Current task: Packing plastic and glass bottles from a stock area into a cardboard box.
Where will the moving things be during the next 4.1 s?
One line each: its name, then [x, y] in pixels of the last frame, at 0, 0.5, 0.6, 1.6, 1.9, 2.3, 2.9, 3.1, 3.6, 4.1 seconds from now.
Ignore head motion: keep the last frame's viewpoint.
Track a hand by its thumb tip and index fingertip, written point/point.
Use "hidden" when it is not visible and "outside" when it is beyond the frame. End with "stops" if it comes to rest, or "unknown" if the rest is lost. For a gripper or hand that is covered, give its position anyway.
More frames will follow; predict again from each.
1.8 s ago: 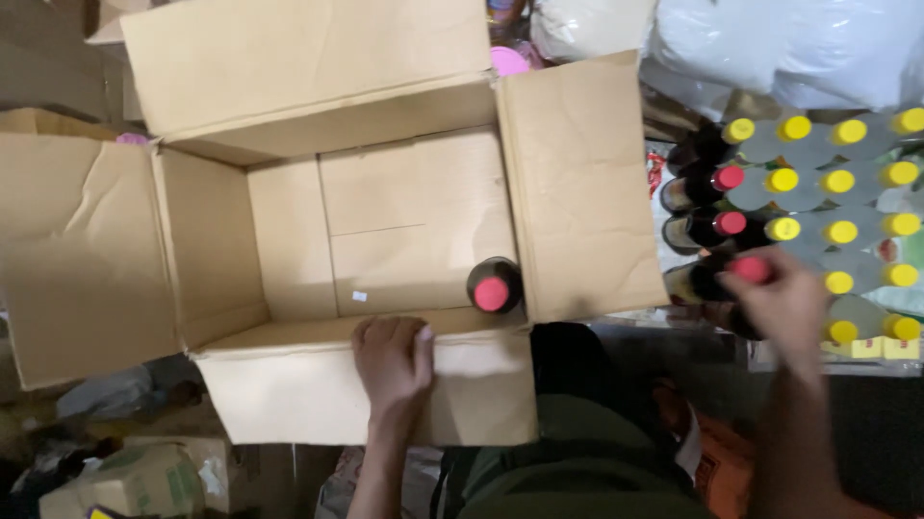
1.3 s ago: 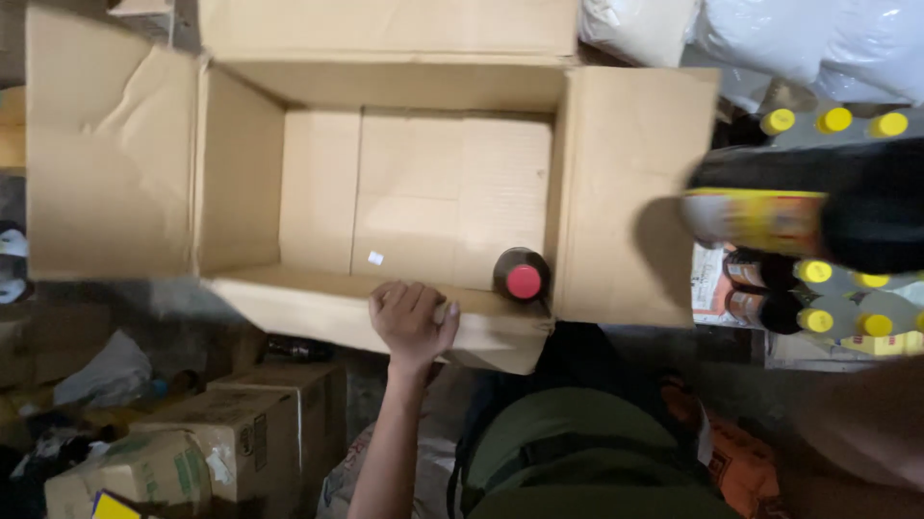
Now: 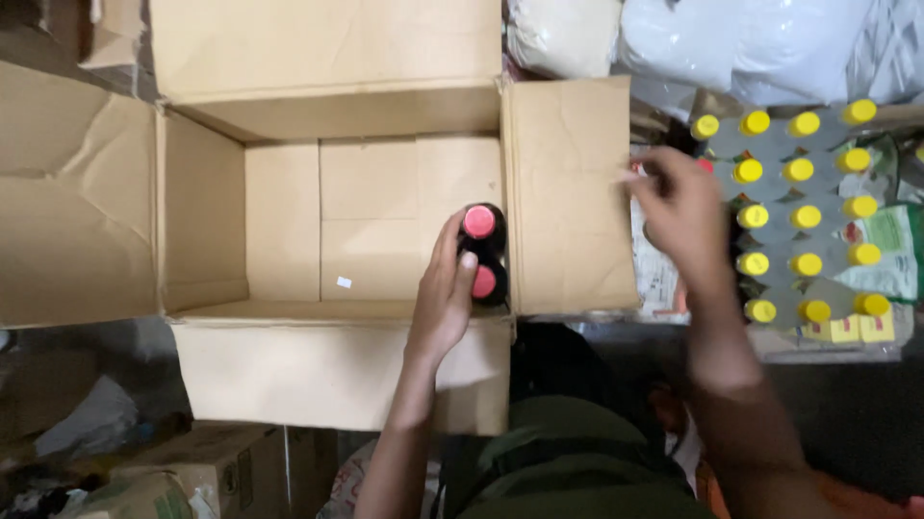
dark sauce bottle with red cap: [692, 237] [689, 239] [681, 242] [481, 165] [467, 189] [479, 184] stops
dark sauce bottle with red cap: [702, 169] [702, 169] [702, 169] [702, 169] [702, 169] [702, 169] [690, 189] [694, 199] [722, 199] [528, 104]
left hand: [470, 249]/[459, 210] [476, 250]/[475, 215] [474, 247]/[478, 212] [443, 244]/[446, 200] [444, 245]/[453, 201] [455, 243]/[472, 208] [448, 248]/[459, 214] [468, 262]/[473, 227] [460, 263]/[456, 231] [407, 185]/[410, 142]
right hand: [626, 177]/[634, 162] [693, 239]/[722, 229] [690, 244]/[717, 230] [511, 143]/[530, 101] [477, 191]/[487, 155] [482, 188]/[497, 157] [705, 174]/[728, 158] [704, 202]/[731, 167] [738, 174]/[768, 152] [582, 50]/outside

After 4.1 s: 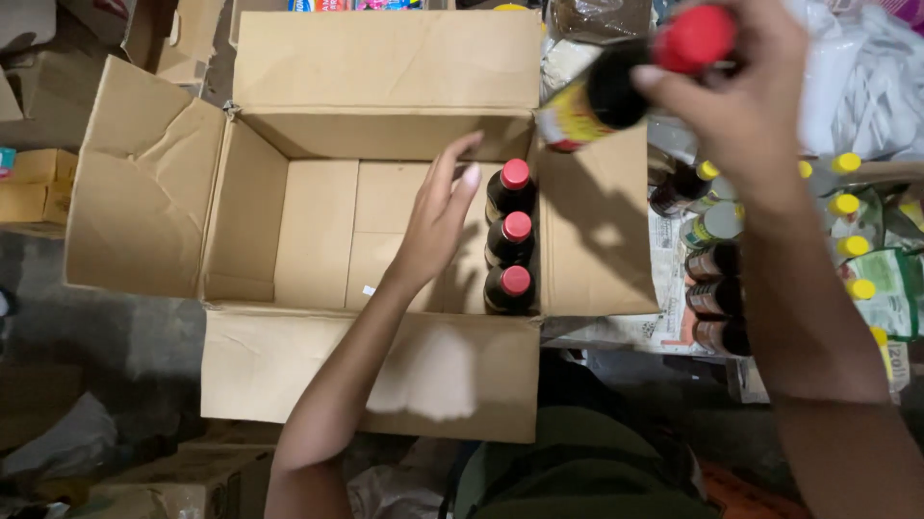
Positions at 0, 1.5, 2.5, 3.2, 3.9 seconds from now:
dark sauce bottle with red cap: [614, 91] [514, 62] stops
brown sauce bottle with yellow cap: [713, 262] [700, 273] [734, 248] [472, 214] [463, 248]
left hand: [474, 169]/[478, 137] [461, 166]/[446, 142] [448, 203]/[469, 193] [397, 201]/[447, 182] [442, 205]/[466, 220]
right hand: [645, 74]/[684, 14] [704, 254]/[719, 250] [762, 257]/[795, 238] [465, 220]/[473, 192] [458, 251]/[451, 210]

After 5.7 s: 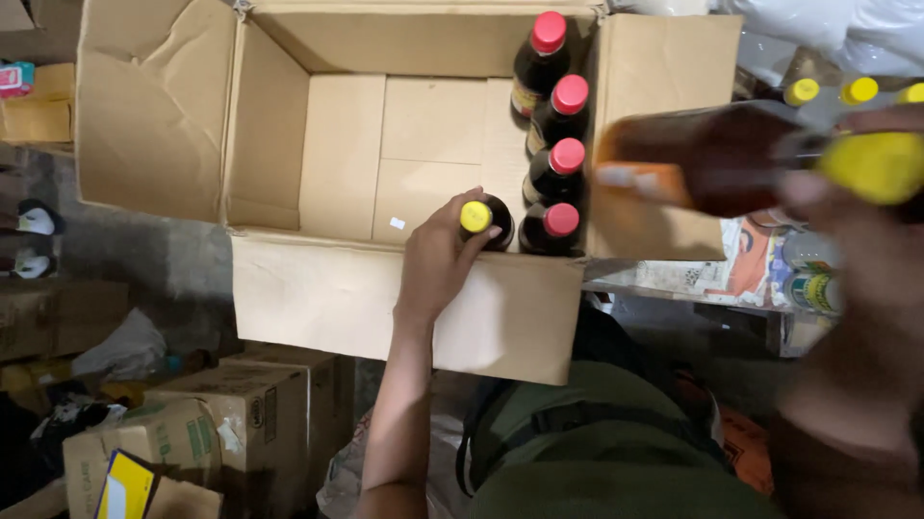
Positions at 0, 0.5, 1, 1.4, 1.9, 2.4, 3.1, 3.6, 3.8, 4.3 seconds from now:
dark sauce bottle with red cap: [539, 65] [539, 65] [539, 65] [537, 93] [555, 75] [520, 104] stops
brown sauce bottle with yellow cap: [791, 218] [791, 218] [791, 218] [791, 218] [791, 218] [791, 218] [772, 280] outside [806, 58] [414, 142]
brown sauce bottle with yellow cap: [487, 223] [475, 225] [497, 246] [493, 243] [495, 237] [459, 265] stops
brown sauce bottle with yellow cap: [729, 161] [503, 171] [498, 186] [498, 186] [498, 186] [498, 186] [497, 235] [486, 222] [445, 216] [445, 216]
left hand: [497, 229]/[479, 190] [493, 234]/[463, 199] [531, 263]/[477, 186] [524, 256]/[467, 174] [525, 246]/[470, 167] [503, 263]/[462, 189] [506, 236]/[502, 211] [472, 206]/[477, 172] [401, 191]/[414, 135] [375, 194]/[391, 110]
right hand: [801, 181]/[837, 142] [496, 182]/[509, 152] [511, 129]/[519, 105] [541, 74]/[573, 62] [558, 69]/[586, 38] [672, 86]/[687, 67] [766, 282]/[799, 266] outside [919, 46]/outside [414, 116]/[420, 79]

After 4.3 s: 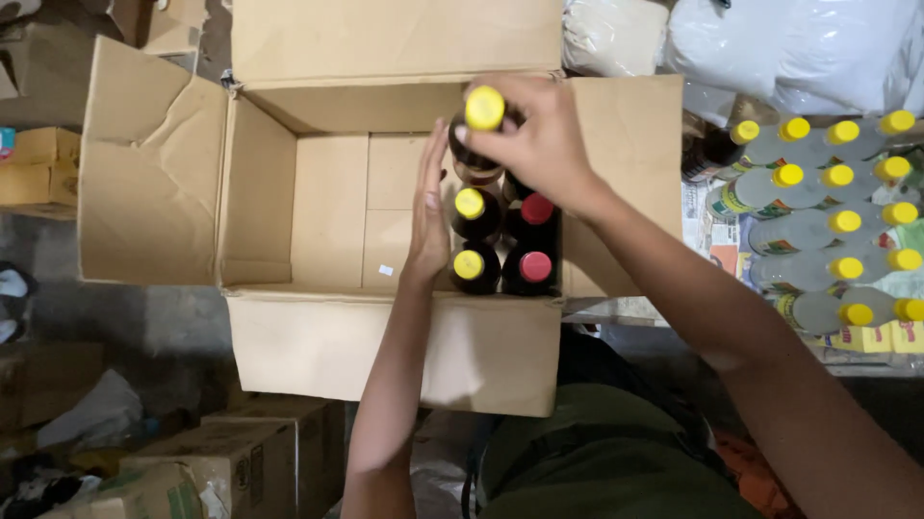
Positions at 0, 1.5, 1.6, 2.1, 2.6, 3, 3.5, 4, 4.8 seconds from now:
brown sauce bottle with yellow cap: [478, 141] [492, 157] stops
brown sauce bottle with yellow cap: [715, 148] [716, 189] [711, 183] [710, 191] [649, 24] [513, 72] [506, 84] [486, 98] [465, 84]
left hand: [429, 192]/[437, 124] [449, 174]/[464, 144] [447, 175]/[465, 148] [457, 174]/[467, 145] [471, 171]/[471, 138] [478, 166]/[471, 141] [487, 174]/[477, 139] [485, 162]/[475, 129] [415, 81]/[441, 98]
right hand: [468, 126]/[474, 94] [719, 193]/[745, 159] [712, 193]/[749, 147] [729, 165]/[746, 143] [778, 17]/[763, 21] [551, 38]/[565, 13] [503, 80]/[520, 34] [496, 115]/[510, 75] [479, 58]/[498, 22]

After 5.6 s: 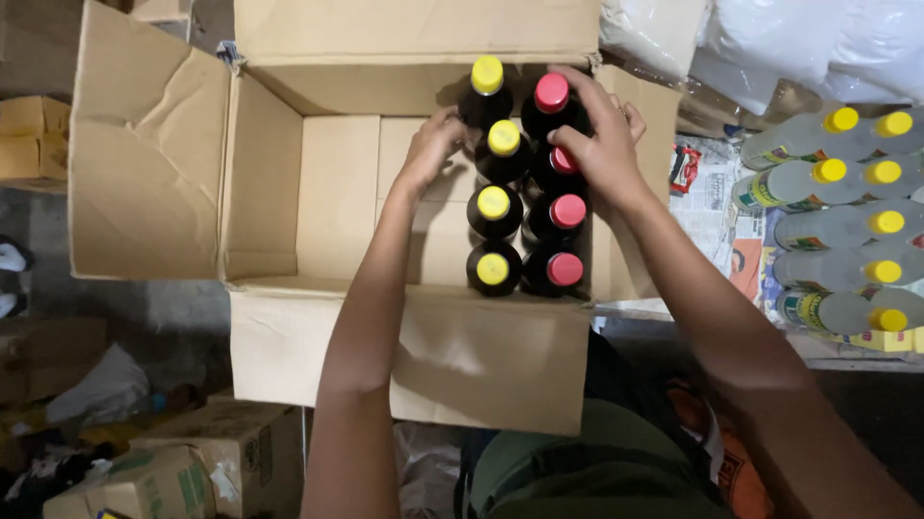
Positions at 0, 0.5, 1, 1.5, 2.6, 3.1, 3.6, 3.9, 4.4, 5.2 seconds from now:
dark sauce bottle with red cap: [549, 108] [565, 122] [568, 109] [586, 100] stops
brown sauce bottle with yellow cap: [484, 101] [492, 117] [486, 118] [472, 134] [481, 71] stops
clear vinegar bottle with yellow cap: [837, 313] [837, 313] [837, 313] [837, 313] hidden [543, 191] [466, 223] [479, 229] [487, 255] [487, 255]
clear vinegar bottle with yellow cap: outside outside outside outside outside outside outside outside [913, 257] [883, 310]
left hand: [467, 115]/[468, 116] [481, 154]/[474, 117] [486, 153]/[475, 115] [481, 167]/[470, 132] [429, 226]/[401, 193] [363, 266]/[343, 197] [448, 196]/[461, 192] [450, 215]/[463, 197] [462, 233]/[462, 206] [480, 249]/[460, 214]
right hand: [552, 142]/[556, 75] [552, 135]/[558, 106] [560, 117]/[572, 78] [621, 126]/[635, 79] unknown

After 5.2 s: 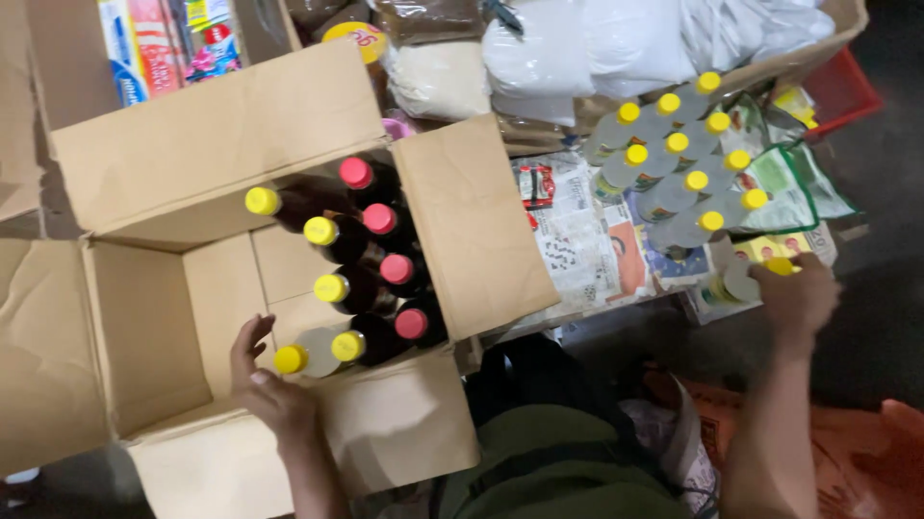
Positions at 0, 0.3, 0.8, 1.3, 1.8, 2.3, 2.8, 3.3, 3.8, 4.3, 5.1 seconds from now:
clear vinegar bottle with yellow cap: [741, 281] [758, 290] [492, 254] [138, 333] [271, 297] [236, 307] stops
clear vinegar bottle with yellow cap: [680, 231] [680, 231] [680, 231] [680, 231] [680, 231] [680, 231] [648, 234] [650, 235] [602, 210] outside [124, 395]
left hand: [253, 366]/[255, 317] [279, 365]/[273, 311] [239, 384]/[229, 317] [167, 389]/[165, 309] [246, 321]/[254, 281] [203, 372]/[200, 321] [209, 374]/[179, 320] [205, 381]/[169, 328] [118, 434]/[95, 364] [98, 456]/[80, 382] [131, 369]/[177, 306]
right hand: [754, 268]/[794, 262] [787, 283]/[821, 271] [568, 266]/[599, 215] [178, 310]/[158, 274] [277, 311]/[269, 283] [321, 289]/[304, 242] [670, 216]/[684, 197] [658, 234]/[677, 216] [628, 227]/[646, 204] [52, 402]/[47, 331] [193, 357]/[176, 333]

